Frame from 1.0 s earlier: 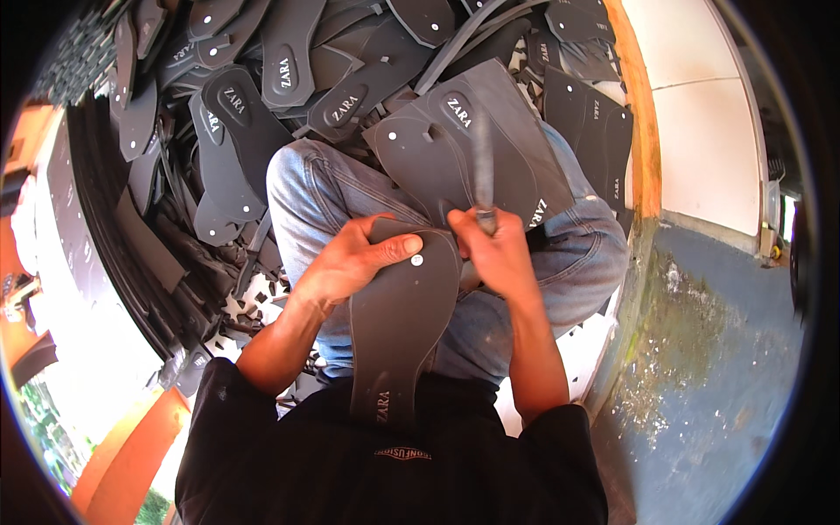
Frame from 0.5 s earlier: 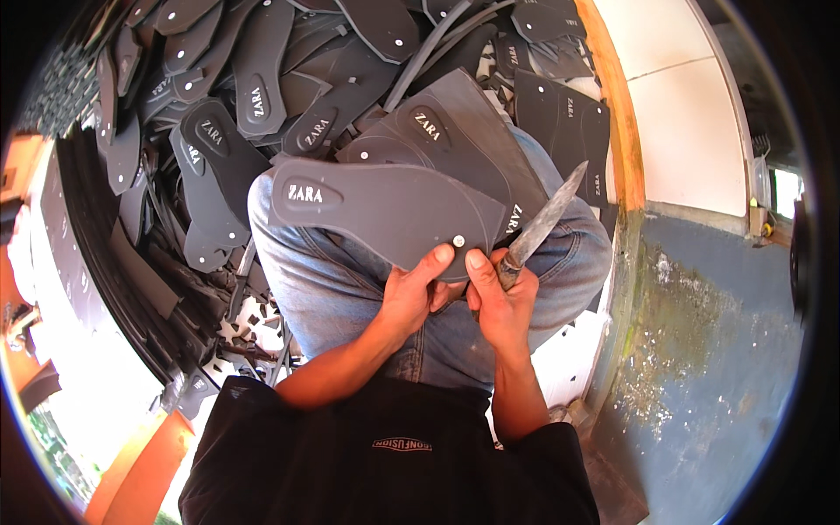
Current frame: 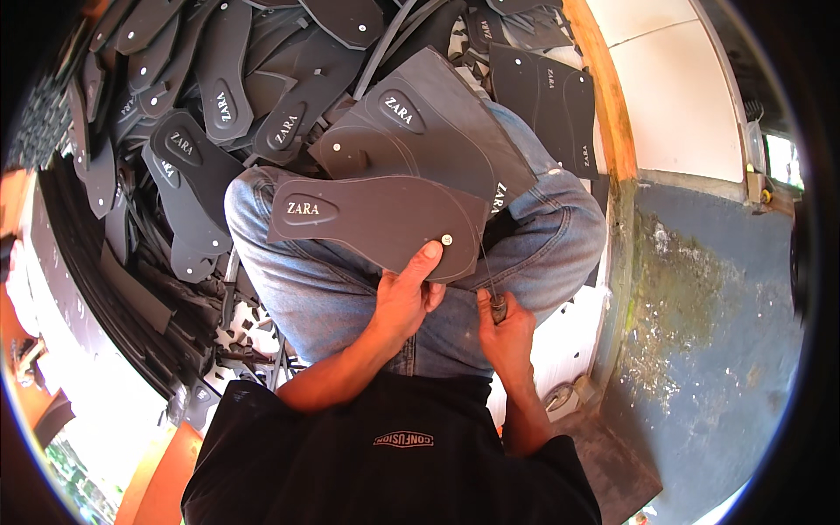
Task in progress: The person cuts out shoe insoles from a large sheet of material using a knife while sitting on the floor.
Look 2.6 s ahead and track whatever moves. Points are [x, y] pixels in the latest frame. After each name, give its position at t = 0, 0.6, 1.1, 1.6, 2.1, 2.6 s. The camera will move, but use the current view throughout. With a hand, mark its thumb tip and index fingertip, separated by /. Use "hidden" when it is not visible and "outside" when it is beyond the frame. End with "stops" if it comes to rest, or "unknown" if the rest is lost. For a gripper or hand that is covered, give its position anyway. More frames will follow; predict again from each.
dark gray ZARA insole: [377, 223] [350, 252] [356, 297] [373, 338] [380, 300] [378, 215]
long knife: [492, 282] [485, 211] [452, 285] [440, 280] [510, 165] [508, 268]
left hand: [430, 241]/[438, 252] [411, 288]/[415, 285] [307, 209]/[323, 211] [366, 249]/[377, 254] [366, 223]/[389, 235] [420, 236]/[434, 254]
right hand: [482, 295]/[494, 315] [448, 248]/[447, 263] [430, 312]/[446, 322] [428, 289]/[442, 298] [466, 202]/[462, 221] [482, 284]/[489, 303]

